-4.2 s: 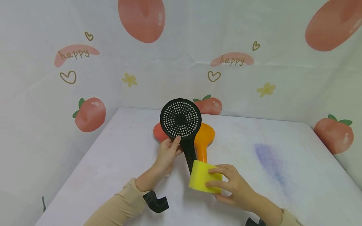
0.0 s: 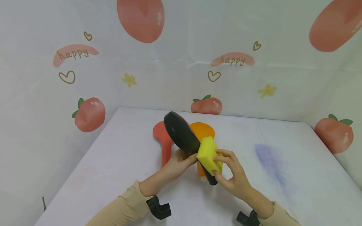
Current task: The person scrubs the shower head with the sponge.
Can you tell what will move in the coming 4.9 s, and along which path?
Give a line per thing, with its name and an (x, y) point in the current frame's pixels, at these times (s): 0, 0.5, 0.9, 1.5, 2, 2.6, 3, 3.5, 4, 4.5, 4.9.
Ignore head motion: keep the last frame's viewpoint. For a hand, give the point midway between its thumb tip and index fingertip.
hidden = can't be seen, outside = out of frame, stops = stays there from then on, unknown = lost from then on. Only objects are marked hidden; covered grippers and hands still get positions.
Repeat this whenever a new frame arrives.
yellow sponge: (209, 156) (208, 157) (205, 160) (205, 154) (202, 161) (199, 182) (205, 156) (198, 188) (204, 160) (208, 161) (204, 185)
left hand: (199, 151) (193, 148) (189, 141) (190, 144) (189, 142) (184, 138) (188, 142) (184, 138) (185, 140) (183, 138) (180, 136)
right hand: (213, 167) (211, 169) (208, 171) (205, 166) (202, 175) (201, 194) (206, 171) (201, 199) (207, 173) (210, 175) (208, 198)

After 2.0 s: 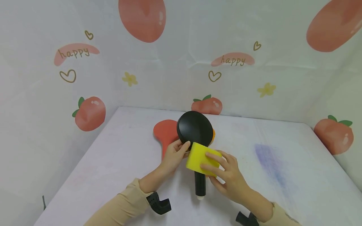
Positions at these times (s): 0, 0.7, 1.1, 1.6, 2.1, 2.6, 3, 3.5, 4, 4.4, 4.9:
black shower head: (196, 144) (193, 142) (198, 146) (193, 142) (196, 143) (194, 141) (192, 140) (194, 142) (188, 137) (186, 135) (192, 138)
yellow sponge: (204, 159) (200, 181) (206, 155) (200, 187) (205, 159) (209, 159) (205, 183) (208, 158) (208, 168) (208, 166) (209, 152)
left hand: (190, 142) (185, 137) (189, 142) (185, 137) (186, 140) (185, 137) (181, 136) (184, 138) (176, 132) (174, 131) (181, 136)
right hand: (203, 173) (203, 192) (207, 169) (202, 198) (208, 172) (211, 174) (209, 196) (210, 170) (211, 180) (212, 178) (211, 162)

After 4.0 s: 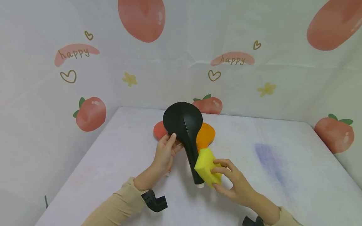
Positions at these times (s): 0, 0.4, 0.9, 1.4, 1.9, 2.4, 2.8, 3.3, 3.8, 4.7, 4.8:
black shower head: (188, 137) (186, 135) (192, 138) (181, 129) (179, 126) (176, 126) (172, 127) (175, 128) (175, 127) (197, 143) (200, 145)
yellow sponge: (208, 168) (208, 166) (209, 151) (210, 164) (214, 162) (207, 167) (213, 161) (218, 157) (218, 156) (228, 150) (231, 149)
left hand: (176, 132) (174, 131) (181, 136) (170, 129) (167, 126) (164, 126) (160, 127) (164, 130) (165, 130) (188, 140) (191, 140)
right hand: (210, 179) (212, 177) (211, 161) (213, 168) (217, 167) (209, 182) (213, 172) (218, 161) (223, 158) (233, 153) (235, 152)

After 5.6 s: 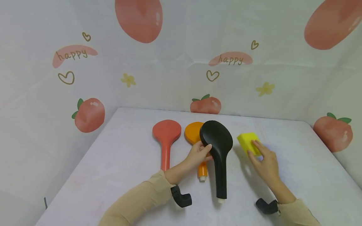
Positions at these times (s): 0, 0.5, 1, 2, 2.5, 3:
black shower head: (218, 151) (226, 150) (229, 150) (233, 147) stops
yellow sponge: (249, 144) (253, 145) (256, 144) (261, 144) (262, 145) (265, 146)
left hand: (211, 145) (218, 143) stops
right hand: (251, 148) (254, 148) (257, 146) (263, 146) (264, 147) (268, 148)

